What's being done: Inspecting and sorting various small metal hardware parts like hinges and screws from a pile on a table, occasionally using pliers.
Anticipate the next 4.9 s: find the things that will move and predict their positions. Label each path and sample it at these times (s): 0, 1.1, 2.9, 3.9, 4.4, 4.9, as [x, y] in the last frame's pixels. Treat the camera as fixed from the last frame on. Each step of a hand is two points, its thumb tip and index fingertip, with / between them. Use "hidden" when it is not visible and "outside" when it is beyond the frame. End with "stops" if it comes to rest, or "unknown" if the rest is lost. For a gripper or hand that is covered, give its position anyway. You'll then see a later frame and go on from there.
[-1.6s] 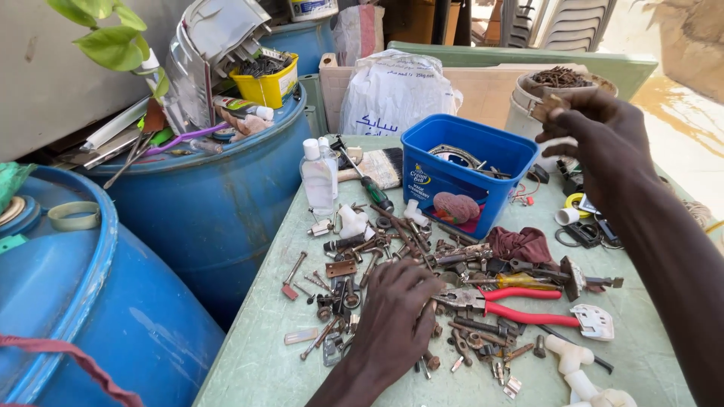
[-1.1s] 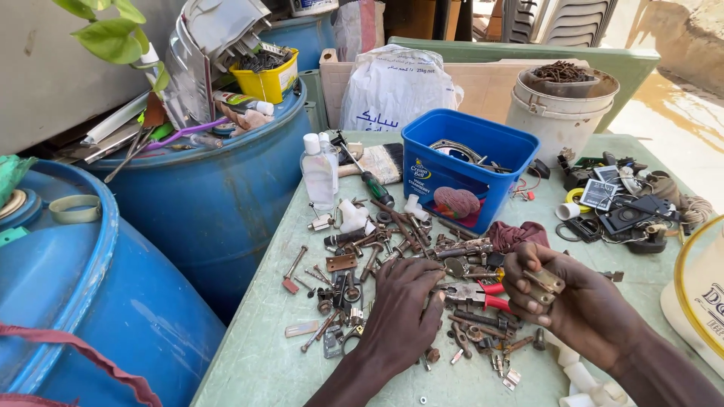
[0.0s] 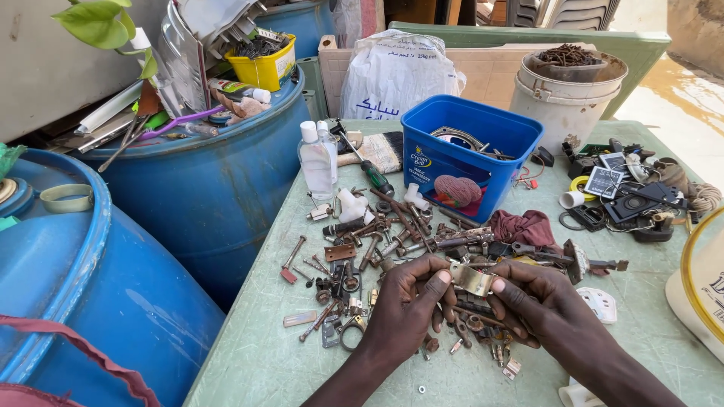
brass curved pipe clamp: [472, 279] [470, 302] hidden [557, 200] hidden hidden
left hand: [452, 274]/[460, 283] [462, 281]/[461, 313] [379, 237]/[389, 219] [389, 252]/[394, 225] [391, 285]/[399, 248] [392, 276]/[395, 249]
right hand: [487, 279]/[486, 308] [468, 309]/[475, 331] [512, 246]/[497, 234] [546, 231]/[523, 217] unknown

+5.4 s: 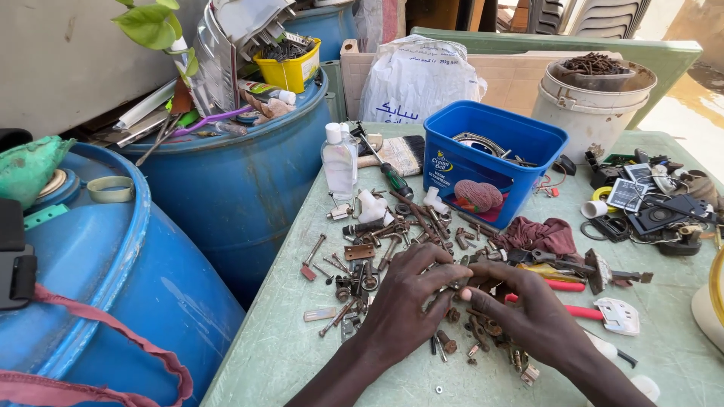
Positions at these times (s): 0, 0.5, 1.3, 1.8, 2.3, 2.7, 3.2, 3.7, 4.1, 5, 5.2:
corroded greenish metal fitting with rusty plate: [462, 279] [482, 278] [474, 276] [473, 278] [471, 273] [465, 268] [464, 271] [467, 270] [469, 271] [469, 279] [469, 280]
left hand: [449, 291]/[464, 267] [485, 301]/[480, 263] [478, 294]/[470, 251] [466, 291]/[472, 248] [463, 278]/[472, 252] [455, 273]/[467, 249] [454, 271]/[467, 249] [459, 277]/[470, 246] [462, 279]/[472, 242] [459, 292]/[482, 249] [466, 297]/[480, 249]
right hand: [457, 297]/[449, 273] [476, 303]/[475, 270] [490, 286]/[476, 286] [492, 287]/[482, 306] [486, 289]/[492, 291] [497, 271]/[465, 314] [479, 292]/[476, 303] [476, 295]/[486, 311] [483, 296]/[482, 281] [485, 304]/[481, 284] [486, 302]/[484, 285]

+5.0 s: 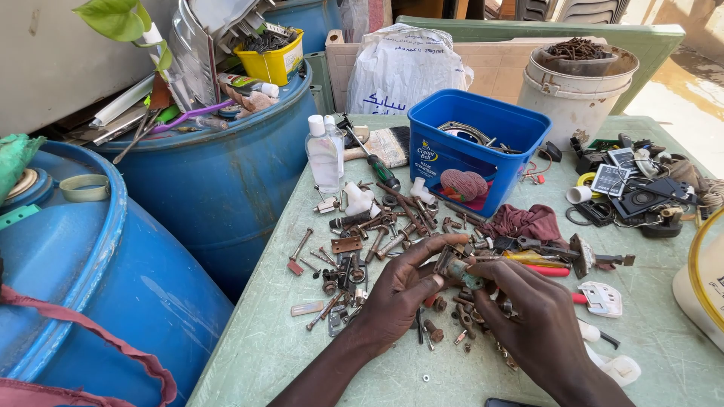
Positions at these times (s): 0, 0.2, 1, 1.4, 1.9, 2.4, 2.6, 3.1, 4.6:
left hand: [446, 281]/[468, 237] [453, 285]/[466, 237] [452, 289]/[461, 251] [453, 293]/[464, 259] [454, 285]/[459, 250] [449, 286]/[457, 251] [454, 286]/[461, 253] [453, 286]/[456, 254] [453, 289]/[458, 245]
right hand: [473, 292]/[469, 272] [473, 290]/[471, 273] [469, 288]/[472, 275] [472, 279]/[480, 312] [468, 302]/[468, 266] [462, 292]/[466, 300] [473, 291]/[474, 294] [487, 274]/[468, 278] [463, 306]/[466, 268]

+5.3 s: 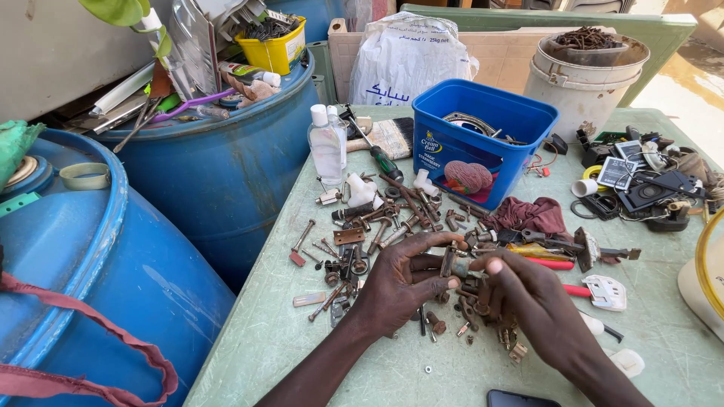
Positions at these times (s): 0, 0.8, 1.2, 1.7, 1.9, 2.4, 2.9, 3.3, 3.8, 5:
corroded greenish metal fitting with rusty plate: [457, 267] [466, 272] [463, 269] [415, 238] [351, 201] [471, 264] [465, 264] [467, 271] [467, 269] [476, 270]
left hand: [460, 284]/[464, 238] [464, 286]/[474, 248] [457, 282]/[467, 244] [416, 250]/[417, 217] [362, 211]/[364, 190] [465, 269]/[477, 243] [466, 273]/[479, 249] [463, 280]/[475, 244] [468, 286]/[468, 242] [472, 281]/[466, 242]
right hand: [485, 264]/[473, 296] [476, 277]/[500, 322] [473, 282]/[466, 308] [506, 270]/[518, 307] [534, 259]/[543, 299] [504, 269]/[497, 306] [491, 279]/[503, 322] [480, 283]/[497, 326] [480, 281]/[490, 324] [485, 291]/[481, 268]

